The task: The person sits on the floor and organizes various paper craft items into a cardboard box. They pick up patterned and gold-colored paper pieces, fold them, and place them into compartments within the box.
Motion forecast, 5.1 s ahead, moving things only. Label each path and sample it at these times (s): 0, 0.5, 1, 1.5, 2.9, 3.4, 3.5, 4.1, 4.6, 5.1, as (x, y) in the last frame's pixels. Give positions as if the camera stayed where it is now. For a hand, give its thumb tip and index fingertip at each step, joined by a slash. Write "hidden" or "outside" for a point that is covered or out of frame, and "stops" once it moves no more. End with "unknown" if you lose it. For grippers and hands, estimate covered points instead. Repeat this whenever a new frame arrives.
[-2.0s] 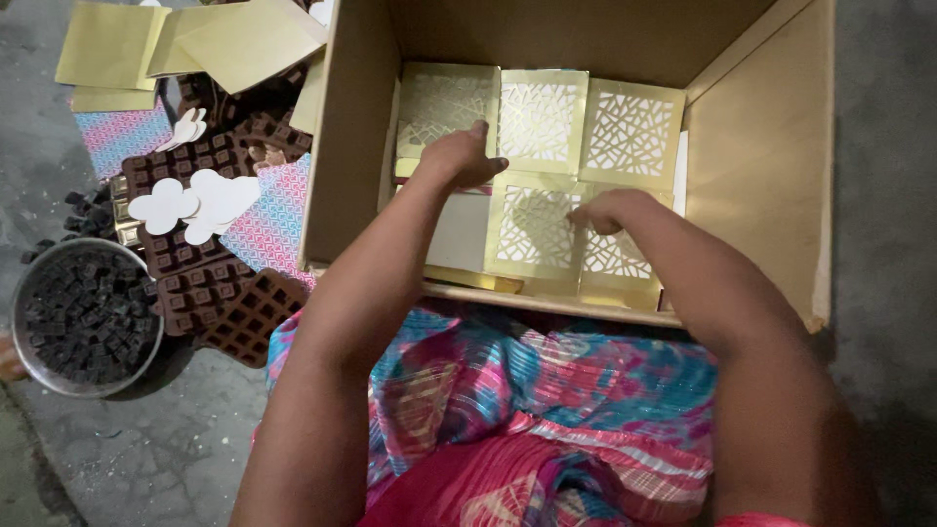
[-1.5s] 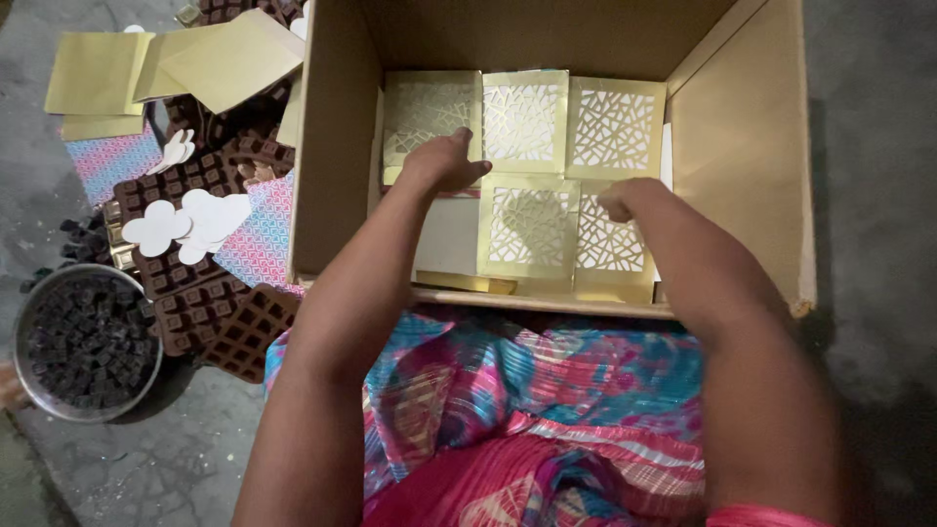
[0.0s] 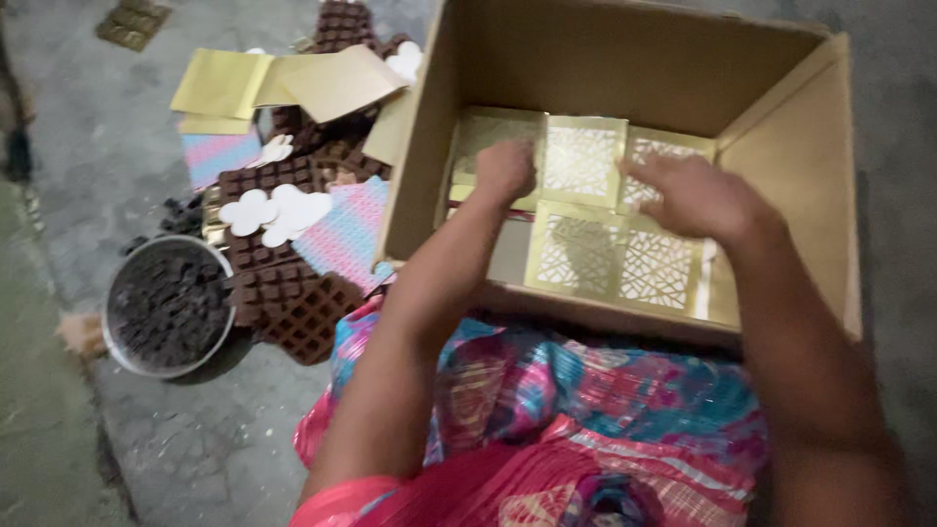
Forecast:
gold lattice-cut paper sleeve: (284, 79) (284, 79) (284, 79) (284, 79) (664, 145) (617, 131) (618, 118) (579, 67) (697, 9) (627, 107)
gold lattice-cut paper sleeve: (341, 82) (341, 82) (341, 82) (355, 68) (574, 118) (604, 99) (661, 122) (620, 189) (517, 49) (477, 31)
left hand: (526, 167)/(525, 158) (578, 127)/(577, 118) (335, 69)/(329, 61) (332, 87)/(280, 93) (528, 90)/(530, 84) (549, 99)/(522, 64) (550, 105)/(517, 62) (500, 78)/(479, 75) (461, 76)/(443, 72) (466, 81)/(450, 44)
right hand: (638, 208)/(620, 163) (573, 246)/(579, 219) (561, 258)/(572, 223) (562, 251)/(577, 222) (606, 210)/(635, 163) (635, 185)/(643, 169) (643, 175)/(655, 165) (651, 140)/(645, 108) (737, 52)/(760, 39) (688, 106)/(684, 95)

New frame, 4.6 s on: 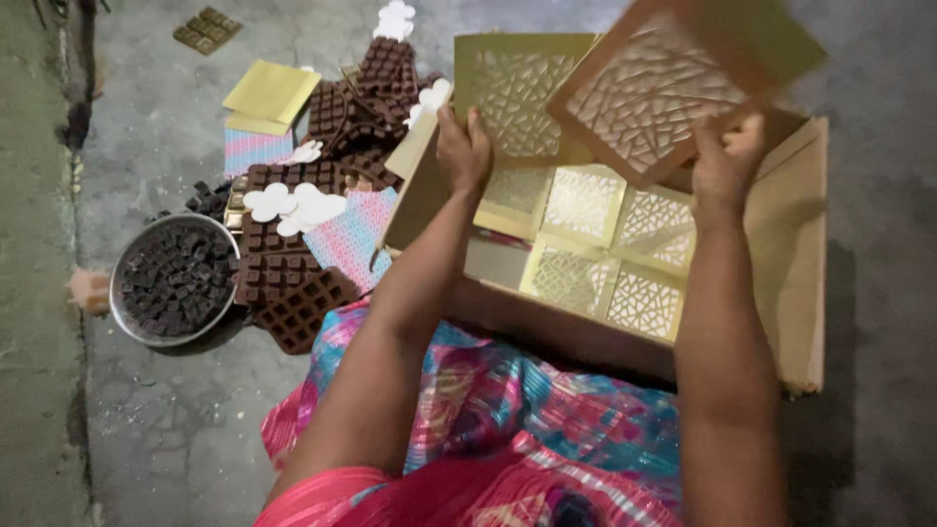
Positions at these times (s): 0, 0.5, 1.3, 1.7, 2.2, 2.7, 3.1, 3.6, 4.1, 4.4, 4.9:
gold lattice-cut paper sleeve: (671, 85) (610, 158) (616, 115) (620, 107) (602, 141) (508, 243) (498, 262) (492, 256) (488, 245) (490, 250) (488, 255)
gold lattice-cut paper sleeve: (520, 100) (487, 80) (545, 109) (548, 98) (518, 84) (532, 83) (538, 83) (538, 90) (536, 92) stops
left hand: (470, 115)/(455, 111) (473, 119)/(463, 88) (547, 142)/(546, 143) (547, 134)/(538, 130) (507, 74)/(506, 82) (515, 76)/(511, 87) (521, 81)/(517, 90) (521, 86)/(519, 92) (524, 91)/(517, 101) stops
right hand: (703, 123)/(723, 115) (662, 164)/(659, 154) (656, 163)/(733, 144) (640, 159)/(648, 153) (640, 180)/(638, 179) (546, 260)/(549, 252) (534, 286)/(547, 261) (521, 293)/(538, 252) (520, 277)/(522, 253) (527, 271)/(523, 269) (520, 285)/(523, 269)

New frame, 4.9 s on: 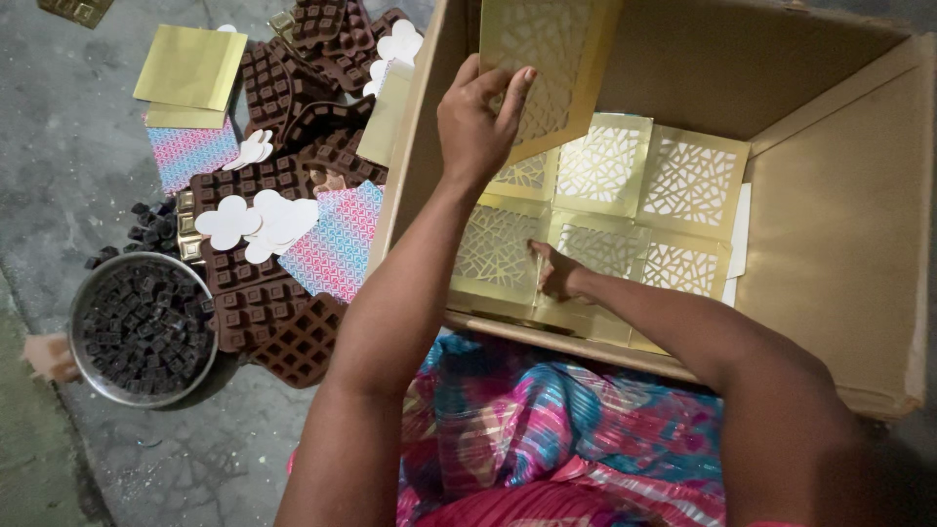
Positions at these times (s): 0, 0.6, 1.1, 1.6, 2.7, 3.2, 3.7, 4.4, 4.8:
gold lattice-cut paper sleeve: (546, 70) (547, 62) (562, 98) (557, 80) outside (704, 171) (564, 148) (557, 173) (525, 146)
left hand: (530, 72)/(519, 77) (530, 80)/(527, 64) (523, 104)/(530, 65) (519, 106)/(462, 17) (512, 112)/(489, 73) (523, 180)/(509, 150) (489, 146)/(481, 128) (480, 136)/(480, 118) (481, 129)/(483, 119)
right hand: (533, 269)/(533, 248) (574, 270)/(563, 222) (603, 211)/(612, 176) (585, 208)/(585, 191) (721, 38)/(729, 69) (727, 153)/(744, 140) (616, 163)/(625, 141) (600, 182)/(605, 173) (561, 168)/(570, 155)

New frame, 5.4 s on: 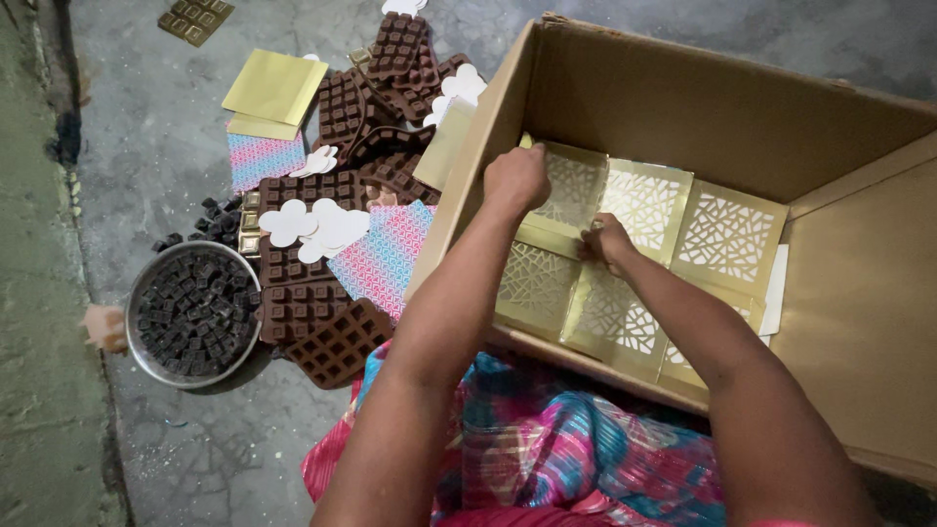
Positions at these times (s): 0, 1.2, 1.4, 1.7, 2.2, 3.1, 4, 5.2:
gold lattice-cut paper sleeve: (445, 146) (445, 146) (445, 146) (445, 146) (445, 146) (445, 146) (369, 226) (756, 179)
pink and blue patterned paper: (382, 256) (382, 256) (382, 256) (382, 256) (382, 256) (382, 256) (394, 300) (343, 263)
left hand: (530, 171)/(537, 158) (539, 176)/(543, 168) (558, 170)/(556, 172) (572, 168)/(573, 170) (557, 184)/(557, 156) (464, 180)/(434, 145) (294, 233)/(274, 227) (670, 262)/(677, 271)
right hand: (583, 234)/(587, 219) (574, 233)/(570, 202) (583, 253)/(571, 224) (560, 328)/(559, 302) (559, 304)/(575, 284) (565, 299)/(578, 300) (558, 300)/(567, 280) (844, 233)/(860, 190)

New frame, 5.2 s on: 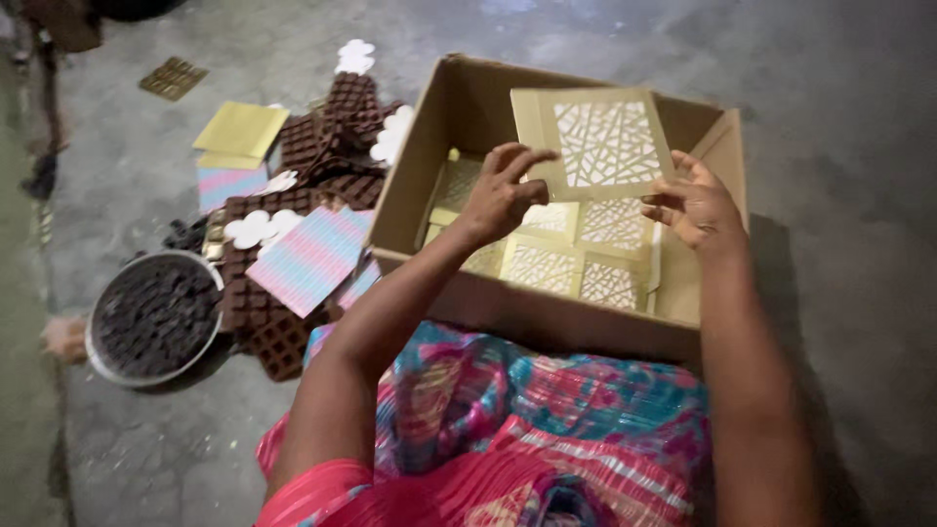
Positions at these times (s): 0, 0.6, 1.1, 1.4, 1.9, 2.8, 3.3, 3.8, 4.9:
gold lattice-cut paper sleeve: (593, 143) (622, 151) (598, 174) (566, 164) (591, 198) (551, 198) (555, 195) (555, 192) (560, 199)
left hand: (533, 195)/(535, 196) (537, 210)/(531, 160) (536, 196)/(536, 191) (527, 187)/(528, 182) (500, 177)/(503, 155) (498, 187)/(498, 174) stops
right hand: (661, 182)/(671, 156) (674, 176)/(682, 156) (647, 189)/(665, 168) (603, 215)/(612, 198) (620, 223)/(623, 218) (574, 237)/(590, 197) (574, 245)/(587, 223) (581, 234)/(581, 226) (580, 236)/(574, 226)

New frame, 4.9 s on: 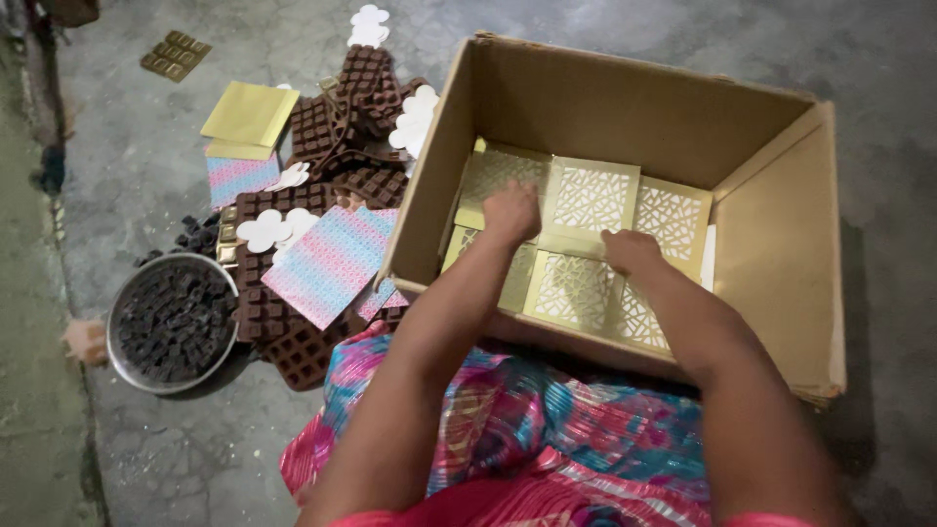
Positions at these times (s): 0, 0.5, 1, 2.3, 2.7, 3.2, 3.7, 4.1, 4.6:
stack of plain gold paper sleeves: (249, 117) (249, 117) (249, 117) (249, 117) (249, 117) (266, 133) (309, 259) (324, 316) (375, 354)
pink and blue patterned paper: (242, 177) (242, 177) (242, 177) (242, 177) (242, 177) (247, 193) (258, 341) (285, 415) outside
left hand: (527, 208)/(527, 189) (559, 186)/(563, 159) (486, 264)/(474, 236) (201, 456)/(185, 450) (207, 464)/(189, 452) (211, 445)/(194, 435) (199, 409)/(185, 407) (274, 422)/(246, 368) (312, 404)/(305, 379)
right hand: (617, 253)/(610, 240) (585, 252)/(591, 239) (566, 291)/(578, 269) (278, 176)/(290, 172) (287, 175)/(305, 145) (290, 168)/(302, 150) (310, 308)/(323, 283) (319, 367)/(322, 340) (419, 438)/(412, 406)

